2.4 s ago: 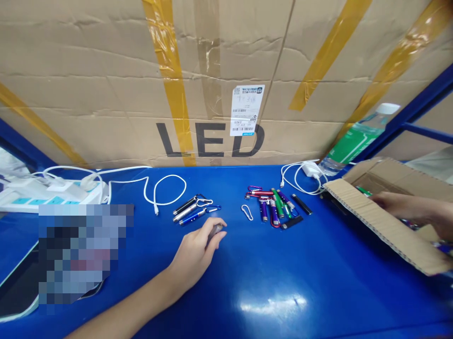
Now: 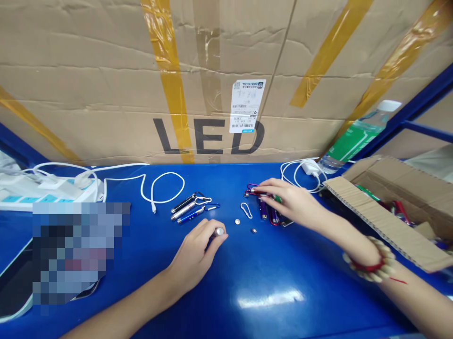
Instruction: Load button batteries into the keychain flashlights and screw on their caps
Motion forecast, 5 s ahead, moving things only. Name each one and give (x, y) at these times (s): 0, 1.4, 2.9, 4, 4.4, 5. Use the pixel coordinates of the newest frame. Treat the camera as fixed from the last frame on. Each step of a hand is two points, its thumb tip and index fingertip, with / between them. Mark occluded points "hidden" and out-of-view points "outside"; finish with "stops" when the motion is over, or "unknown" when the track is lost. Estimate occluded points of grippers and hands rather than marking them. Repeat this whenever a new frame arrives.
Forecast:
silver keychain flashlight: (217, 232) (217, 230) (228, 247) (223, 233) (226, 238) (229, 247)
flashlight end cap: (253, 231) (243, 230) (235, 244) (231, 231) (233, 237) (237, 248)
left hand: (222, 231)/(223, 238) (221, 232)/(223, 235) (229, 246)/(234, 243) (223, 234)/(232, 231) (227, 239)/(234, 241) (227, 246)/(231, 251)
right hand: (264, 196)/(253, 189) (246, 229)/(240, 227) (231, 256)/(235, 248) (233, 235)/(232, 227) (243, 237)/(235, 237) (232, 252)/(237, 247)

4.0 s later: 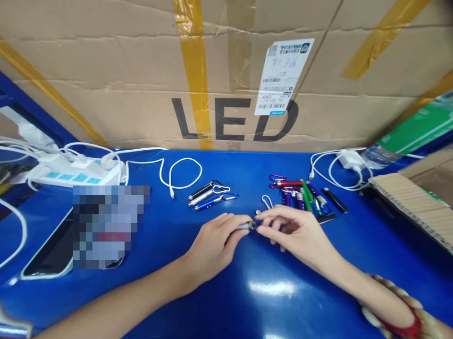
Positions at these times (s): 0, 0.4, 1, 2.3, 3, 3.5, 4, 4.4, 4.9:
silver keychain flashlight: (244, 226) (247, 232) (250, 242) (247, 227) (246, 228) (247, 227) (246, 227) (243, 224) (250, 233)
small open cardboard box: (421, 198) (421, 198) (421, 198) outside outside outside outside outside outside
flashlight end cap: (254, 225) (257, 232) (260, 244) (254, 228) (253, 228) (254, 227) (253, 226) (251, 224) (262, 234)
left hand: (244, 227)/(254, 225) (248, 233)/(255, 235) (248, 241)/(252, 246) (244, 227)/(254, 227) (243, 228)/(254, 226) (243, 227)/(255, 226) (243, 226)/(254, 224) (242, 224)/(252, 223) (246, 233)/(260, 238)
right hand: (257, 230)/(254, 221) (268, 234)/(259, 233) (255, 248)/(260, 243) (394, 194)/(408, 191) outside outside outside (303, 218)/(300, 207) (272, 232)/(266, 233)

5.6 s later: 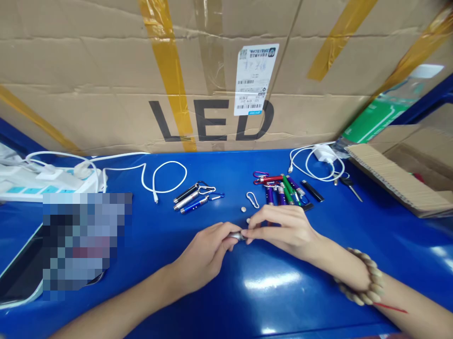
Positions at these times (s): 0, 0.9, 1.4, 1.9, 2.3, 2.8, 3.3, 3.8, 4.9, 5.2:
left hand: (232, 236)/(242, 242) (233, 238)/(235, 244) (233, 236)/(238, 232) (236, 236)/(244, 227) (234, 234)/(243, 226) (235, 239)/(241, 238) (234, 240)/(232, 247) (237, 236)/(248, 230) (237, 238)/(234, 245) (235, 239)/(233, 245)
right hand: (253, 232)/(249, 236) (240, 236)/(250, 246) (240, 232)/(245, 240) (239, 232)/(250, 241) (244, 231)/(244, 222) (251, 235)/(248, 239) (240, 235)/(243, 238) (238, 233)/(251, 241) (247, 239)/(248, 241) (246, 234)/(250, 236)

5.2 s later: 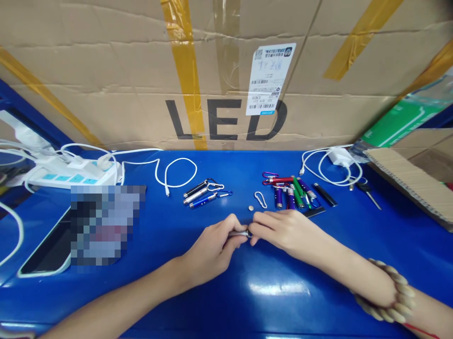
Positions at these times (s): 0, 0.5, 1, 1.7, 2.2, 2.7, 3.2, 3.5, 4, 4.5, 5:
silver keychain flashlight: (239, 233) (237, 230) (240, 223) (238, 219) (225, 207) (220, 204) (221, 207) (226, 212) (233, 217) (237, 226) (242, 229)
flashlight end cap: (249, 233) (248, 228) (246, 223) (245, 219) hidden hidden hidden hidden hidden (266, 218) hidden
left hand: (242, 234)/(239, 240) (238, 228)/(244, 233) (238, 224)/(247, 221) (239, 221)/(248, 219) (227, 206)/(235, 207) (225, 203)/(231, 206) (228, 209)/(227, 205) (229, 214)/(237, 215) (236, 218)/(242, 220) (244, 228)/(246, 227) (248, 234)/(246, 232)
right hand: (253, 230)/(256, 233) (245, 223)/(257, 251) (246, 226)/(257, 233) (252, 228)/(249, 220) (254, 217)/(256, 203) (270, 197)/(270, 193) (297, 183)/(299, 185) (286, 188)/(287, 185) (262, 211)/(257, 210) (263, 207)/(255, 202) (260, 214)/(259, 212)

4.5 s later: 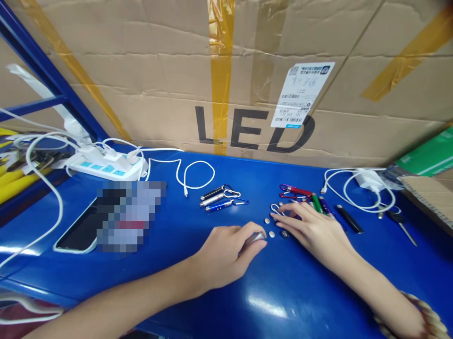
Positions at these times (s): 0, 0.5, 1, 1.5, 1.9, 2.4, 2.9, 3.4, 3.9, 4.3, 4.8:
silver button battery: (267, 221) (267, 221) (267, 221) (267, 221) (267, 221) (267, 221) (267, 221) (267, 221) (270, 221) (275, 225) (269, 240)
silver button battery: (272, 234) (273, 234) (265, 244) hidden hidden hidden hidden hidden hidden hidden hidden
silver button battery: (275, 217) (275, 217) (275, 217) (275, 217) (275, 217) (272, 235) (268, 242) hidden hidden hidden hidden
left hand: (263, 241)/(264, 240) (266, 247)/(264, 245) (265, 246)/(267, 244) (256, 239)/(261, 241) (256, 236)/(258, 237) (261, 242)/(262, 241) (271, 255)/(271, 248) (262, 240)/(263, 234) (264, 243)/(269, 238) stops
right hand: (282, 222)/(273, 215) (279, 229)/(279, 226) (272, 254)/(270, 246) (270, 253)/(262, 244) (277, 247)/(272, 230) (275, 237)/(271, 235) (274, 250)/(272, 246) (279, 223)/(272, 215) (276, 224)/(271, 222) (282, 232)/(276, 224) (277, 246)/(272, 239)

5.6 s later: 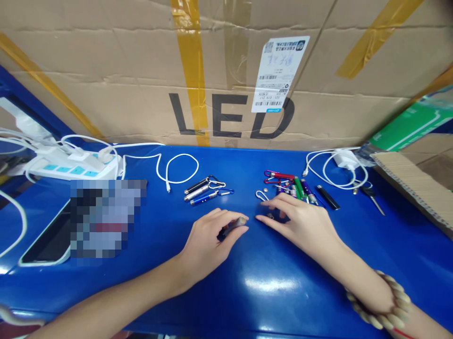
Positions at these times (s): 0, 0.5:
right hand: (260, 215)/(264, 207) (259, 224)/(254, 218)

